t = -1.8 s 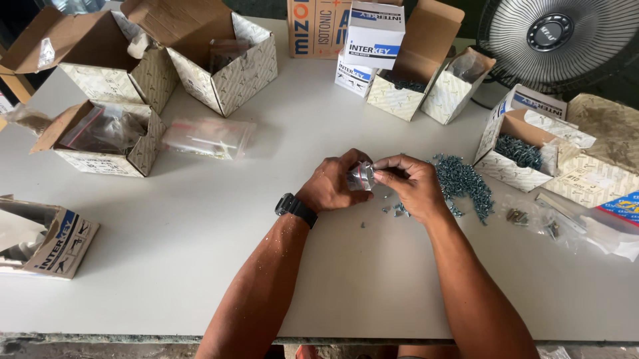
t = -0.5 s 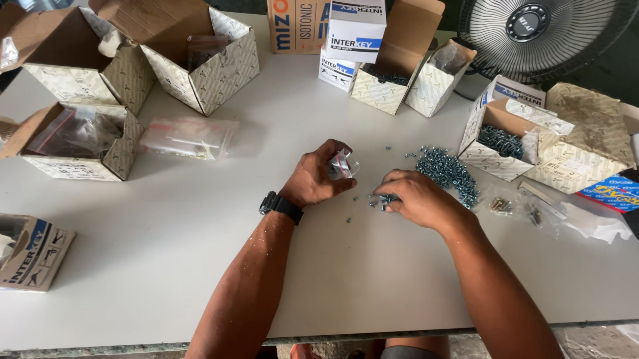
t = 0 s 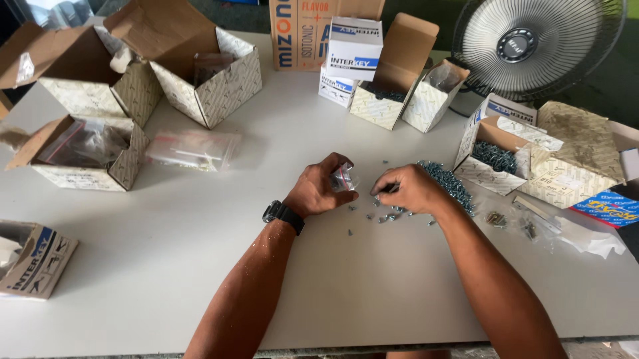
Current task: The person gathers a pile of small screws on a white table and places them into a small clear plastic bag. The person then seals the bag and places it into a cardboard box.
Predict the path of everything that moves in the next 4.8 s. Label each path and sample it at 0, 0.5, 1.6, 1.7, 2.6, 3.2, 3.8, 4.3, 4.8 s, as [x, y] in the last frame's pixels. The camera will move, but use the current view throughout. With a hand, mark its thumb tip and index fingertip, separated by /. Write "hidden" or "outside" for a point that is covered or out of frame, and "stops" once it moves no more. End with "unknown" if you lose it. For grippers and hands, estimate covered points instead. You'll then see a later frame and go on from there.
small clear plastic zip bag: [343, 178] [355, 176] [354, 180] [355, 180] [347, 166] [342, 160] [352, 172] [355, 178] [352, 173]
pinch of small bluish screws: [378, 196] [380, 176] [366, 174] [366, 174] hidden hidden hidden hidden hidden
left hand: [353, 196]/[349, 167] [365, 196]/[365, 168] [366, 202]/[366, 174] [366, 203]/[365, 175] [363, 186]/[358, 158] [358, 179]/[352, 155] [362, 192]/[361, 165] [365, 199]/[366, 170] [362, 193]/[362, 167]
right hand: [383, 199]/[378, 196] [386, 177]/[383, 168] [374, 180]/[371, 171] [374, 178]/[372, 170] [382, 177]/[385, 172] [379, 224]/[362, 214] [379, 206]/[375, 203] [372, 180]/[373, 173] [389, 176]/[389, 169]

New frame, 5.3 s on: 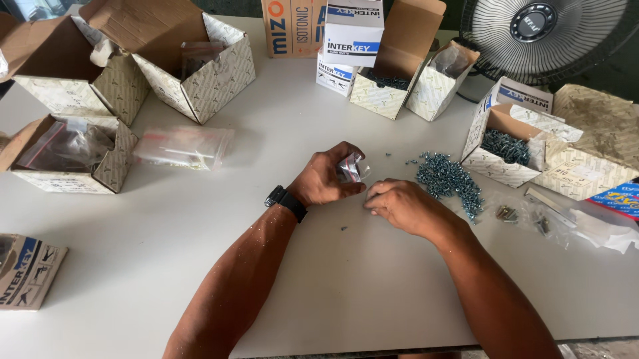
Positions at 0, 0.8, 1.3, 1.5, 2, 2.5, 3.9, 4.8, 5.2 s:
right hand: [372, 211]/[372, 212] [375, 208]/[377, 214] [364, 203]/[363, 198] [365, 204]/[365, 198] [379, 184]/[380, 176] [372, 173]/[374, 166] [402, 221]/[397, 190] [370, 209]/[365, 204] [373, 205]/[371, 205]

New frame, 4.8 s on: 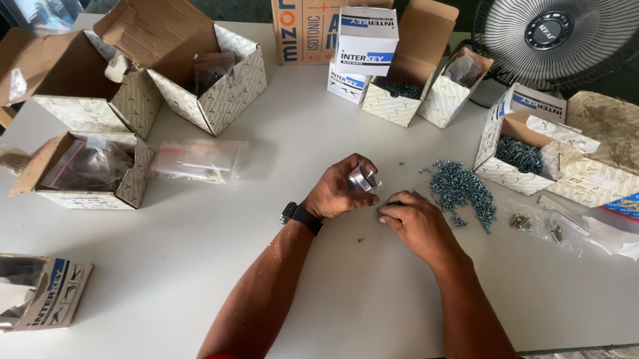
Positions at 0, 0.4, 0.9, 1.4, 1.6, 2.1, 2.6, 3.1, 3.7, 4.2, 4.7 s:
small clear plastic zip bag: [363, 181] [360, 181] [363, 182] [366, 184] [370, 191] [368, 189] [356, 173] [350, 165] [366, 179] [370, 184] [372, 188]
left hand: [377, 204]/[374, 175] [375, 201]/[367, 172] [379, 201]/[370, 170] [381, 207]/[379, 179] [384, 214]/[383, 187] [383, 212]/[382, 186] [373, 189]/[369, 165] [369, 178]/[358, 163] [382, 199]/[378, 168] [383, 202]/[383, 174] [384, 207]/[384, 179]
right hand: [385, 219]/[380, 214] [388, 214]/[385, 215] [392, 211]/[386, 207] [401, 199]/[399, 191] [398, 190]/[400, 184] [383, 187]/[383, 180] [394, 214]/[385, 198] [363, 236]/[351, 222] [381, 230]/[378, 226] [390, 220]/[390, 220] [389, 209]/[393, 209]

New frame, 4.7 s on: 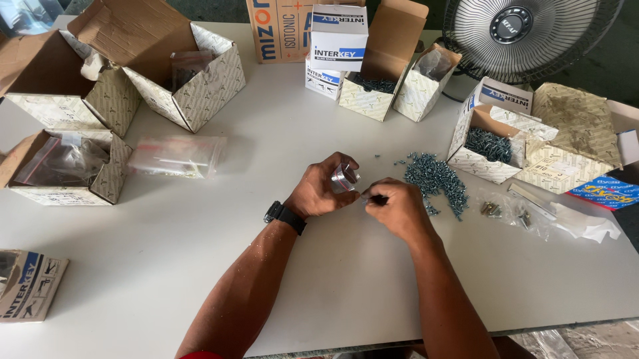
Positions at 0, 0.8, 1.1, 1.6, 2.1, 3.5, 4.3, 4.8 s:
bunch of small bluish screws: hidden hidden hidden [419, 184] [425, 178] [367, 173] [358, 176] [352, 175]
right hand: [364, 201]/[368, 200] [393, 172]/[392, 160] [415, 184]/[418, 165] [419, 186]/[418, 179] [425, 171]/[433, 167] [371, 178]/[363, 163] [363, 178]/[351, 167] [359, 177]/[352, 166]

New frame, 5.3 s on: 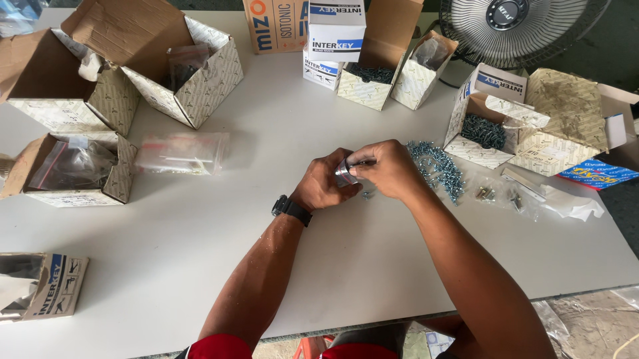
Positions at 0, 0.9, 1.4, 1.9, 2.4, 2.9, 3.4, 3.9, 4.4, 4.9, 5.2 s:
small clear plastic zip bag: [345, 173] [340, 168] [334, 158] [340, 160] [348, 171] stops
bunch of small bluish screws: hidden hidden hidden hidden [416, 173] [427, 163] [407, 162] [363, 162] [351, 166] hidden hidden
left hand: [357, 191]/[354, 165] [354, 186]/[349, 168] [352, 174]/[345, 153] [356, 177]/[351, 154] [359, 190]/[360, 164] [359, 190]/[359, 164] [359, 188]/[359, 163] [357, 189]/[356, 164] [358, 188]/[355, 166] stops
right hand: [356, 171]/[349, 161] [347, 165]/[339, 158] [356, 193]/[376, 162] [412, 183]/[408, 166] [418, 174]/[415, 170] [427, 159]/[426, 153] [414, 167]/[402, 152] [364, 167]/[356, 156] [361, 166]/[355, 156] [359, 166]/[350, 157] [360, 167]/[346, 159]

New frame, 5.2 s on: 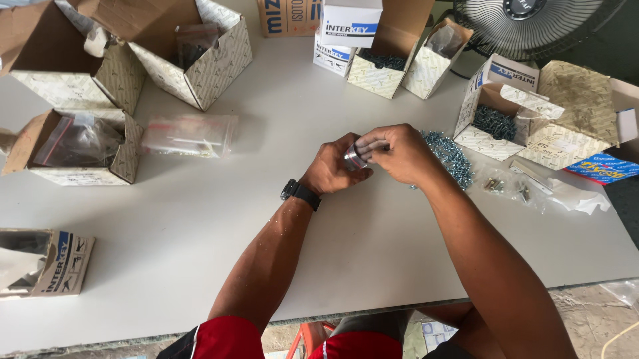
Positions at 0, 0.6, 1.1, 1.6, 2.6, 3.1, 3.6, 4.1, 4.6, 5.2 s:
small clear plastic zip bag: [355, 156] [350, 148] [329, 131] [358, 148] [366, 159] stops
bunch of small bluish screws: hidden hidden hidden hidden [427, 150] [424, 153] [393, 155] [388, 156] [381, 156] [374, 157]
left hand: [368, 175]/[362, 156] [366, 168]/[364, 145] [352, 139]/[339, 116] [370, 163]/[356, 137] [373, 177]/[368, 151] [374, 177]/[367, 152] [382, 183]/[369, 151] stops
right hand: [372, 153]/[358, 146] [376, 139]/[370, 131] [400, 148]/[397, 143] [416, 160]/[413, 139] [426, 153]/[425, 145] [431, 156]/[422, 140] [397, 158]/[392, 146] [389, 161]/[384, 145] [387, 157]/[379, 146] [383, 156]/[379, 147]

